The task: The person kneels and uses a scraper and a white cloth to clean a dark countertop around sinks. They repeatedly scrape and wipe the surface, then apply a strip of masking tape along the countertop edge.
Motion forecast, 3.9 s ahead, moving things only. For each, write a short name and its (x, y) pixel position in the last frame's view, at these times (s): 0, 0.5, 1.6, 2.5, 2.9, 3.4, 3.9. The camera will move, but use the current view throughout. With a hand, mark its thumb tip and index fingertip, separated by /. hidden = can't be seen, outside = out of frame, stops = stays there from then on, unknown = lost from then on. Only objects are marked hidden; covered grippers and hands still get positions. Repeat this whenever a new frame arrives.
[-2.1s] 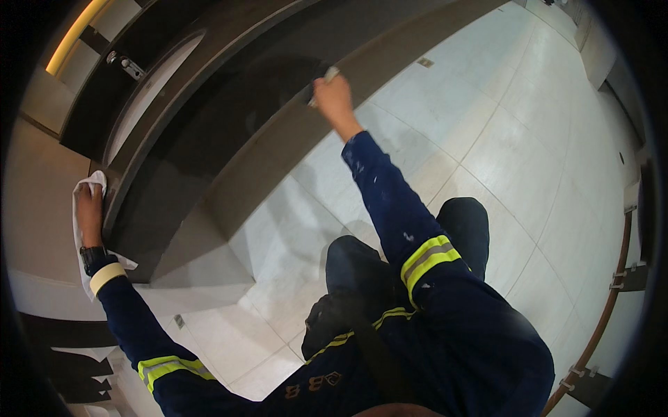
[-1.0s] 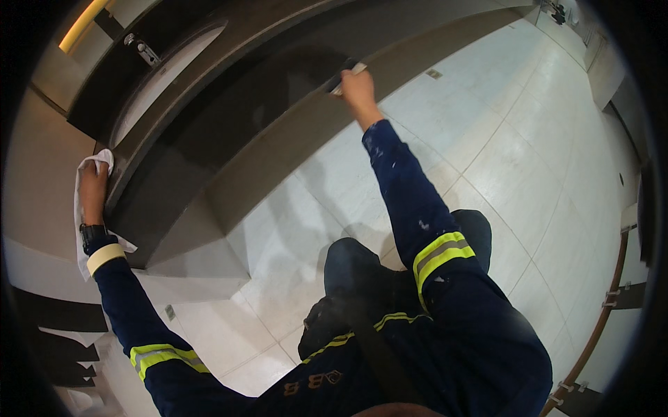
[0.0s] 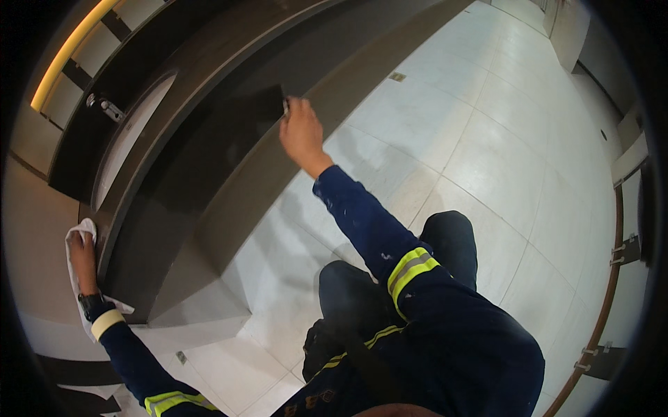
white cloth: (73, 255) (61, 273) (88, 316) (93, 237) (103, 198) (136, 290) (96, 216)
flat metal scraper with pale grip: (284, 102) (248, 137) (179, 242) (186, 259) (179, 273) (177, 275) (162, 290)
left hand: (84, 231)/(79, 229) (72, 250)/(65, 246) (88, 221)/(84, 222) (95, 208)/(97, 211) (94, 207)/(97, 209) (88, 233)/(89, 235) (87, 225)/(90, 228)
right hand: (286, 117)/(289, 99) (263, 136)/(256, 120) (192, 249)/(180, 240) (196, 252)/(182, 250) (190, 269)/(174, 267) (188, 276)/(173, 271) (174, 290)/(162, 284)

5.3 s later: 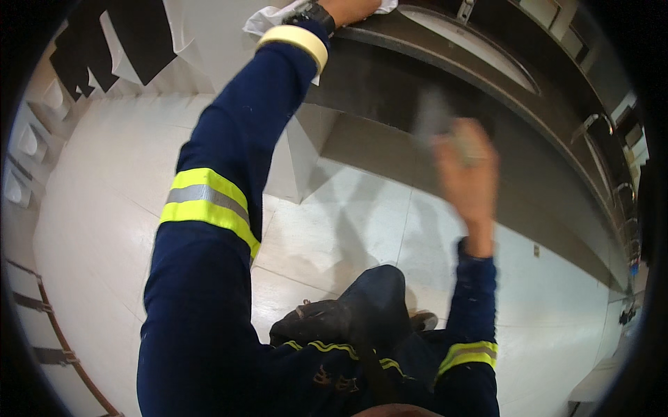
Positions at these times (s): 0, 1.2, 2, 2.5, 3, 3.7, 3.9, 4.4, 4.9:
white cloth: (273, 18) (357, 151) (303, 106) (388, 152) (287, 92) (412, 111) (303, 84) (394, 75) (455, 120)
flat metal scraper with pale grip: (447, 130) (567, 100) (566, 95) (563, 88) (565, 94) (566, 97) (565, 96) (565, 96) (601, 180)
left hand: outside (398, 145)/(392, 134) (304, 104)/(309, 98) (435, 159)/(436, 147) (314, 76)/(295, 55) (444, 136)/(444, 106) (348, 75)/(317, 43) (417, 85)/(400, 52) (488, 149)/(501, 120)
right hand: (440, 139)/(446, 123) (562, 95)/(563, 104) (560, 93)/(561, 96) (556, 85)/(559, 91) (558, 95)/(564, 94) (561, 99)/(566, 100) (561, 97)/(566, 96) (559, 97)/(565, 95) (605, 180)/(600, 174)

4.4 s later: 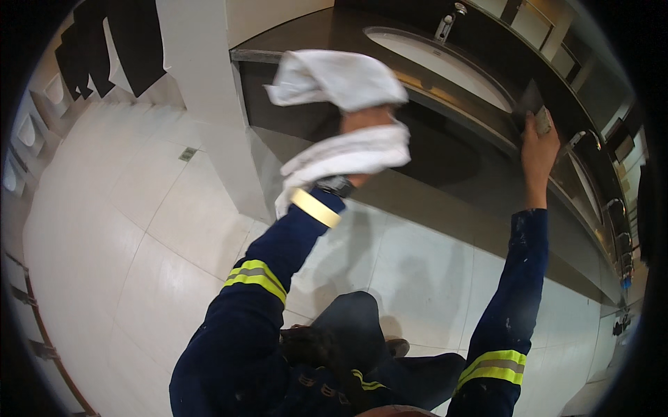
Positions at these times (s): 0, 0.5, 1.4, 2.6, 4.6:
white cloth: (347, 99) (409, 142) (577, 209) (556, 202) (595, 233)
flat metal scraper with pale grip: (536, 109) (579, 194) (500, 268) (482, 316) (562, 257)
left hand: (372, 108)/(352, 75) (447, 171)/(462, 140) (564, 227)/(565, 228) (556, 214)/(567, 215) (593, 237)/(597, 234)
right hand: (529, 111)/(538, 109) (583, 193)/(578, 188) (503, 267)/(498, 261) (487, 315)/(480, 317) (565, 257)/(559, 258)

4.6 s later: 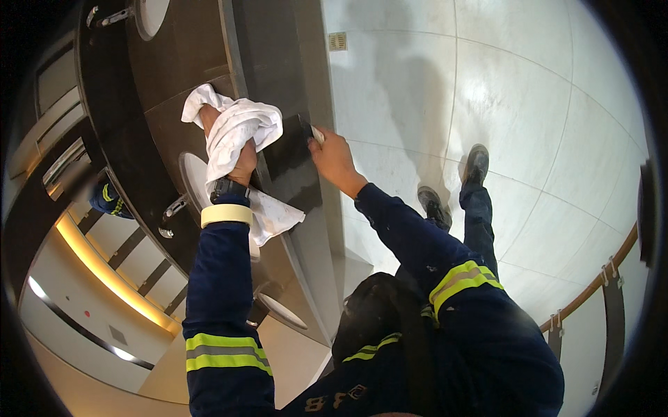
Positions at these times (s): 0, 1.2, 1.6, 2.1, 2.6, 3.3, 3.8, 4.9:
white cloth: (238, 130) (246, 138) (223, 43) outside outside outside outside outside
flat metal scraper with pale grip: (311, 131) (320, 62) (306, 45) (303, 37) (304, 65) (303, 53) (300, 33) (290, 22)
left hand: (242, 117)/(223, 99) (254, 123)/(240, 108) (223, 33)/(235, 21) outside outside outside outside outside
right hand: (309, 131)/(314, 125) (310, 63)/(318, 61) (303, 42)/(314, 47) (302, 39)/(308, 43) (306, 61)/(310, 63) (301, 58)/(304, 52) (305, 45)/(296, 27) (303, 34)/(288, 14)

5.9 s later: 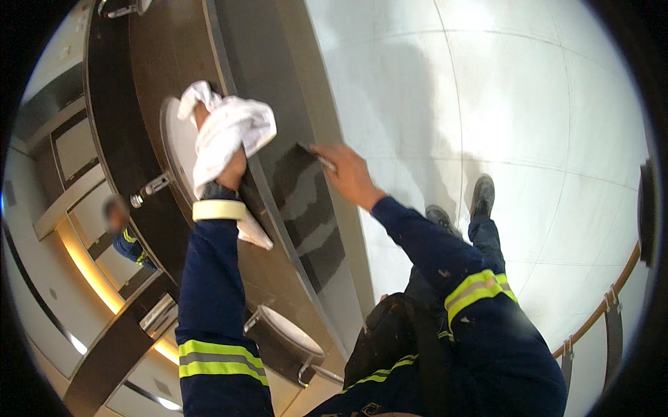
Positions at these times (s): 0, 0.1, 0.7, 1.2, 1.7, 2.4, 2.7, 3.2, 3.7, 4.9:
white cloth: (230, 130) (232, 135) (248, 158) outside outside outside outside outside hidden hidden
flat metal scraper with pale grip: (314, 156) (301, 99) (282, 21) outside outside outside outside outside hidden hidden
left hand: (233, 118)/(216, 96) (242, 118)/(216, 93) (254, 134)/(265, 122) outside outside outside outside outside unknown
right hand: (325, 164)/(313, 146) (312, 112)/(301, 94) (291, 32)/(279, 19) outside outside outside outside unknown

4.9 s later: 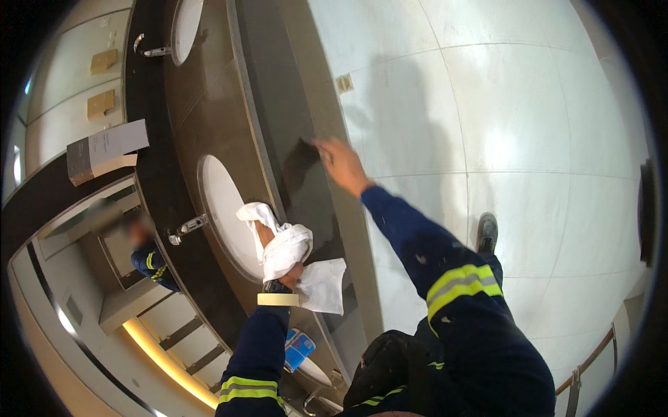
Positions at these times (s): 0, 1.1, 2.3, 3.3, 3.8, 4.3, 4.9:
white cloth: (290, 253) (230, 89) (223, 120) (222, 129) (223, 120) (239, 85) (200, 140)
flat metal scraper with pale grip: (313, 149) (298, 67) (310, 86) (302, 66) (321, 111) outside (231, 7)
left hand: (297, 237)/(267, 213) (227, 67)/(210, 62) (240, 120)/(226, 102) (239, 132)/(229, 115) (240, 118)/(231, 103) (246, 64)/(226, 61) (198, 125)/(192, 130)
right hand: (324, 157)/(316, 143) (301, 68)/(301, 63) (312, 74)/(312, 82) (303, 63)/(305, 65) (318, 101)/(322, 112) outside (228, 5)/outside

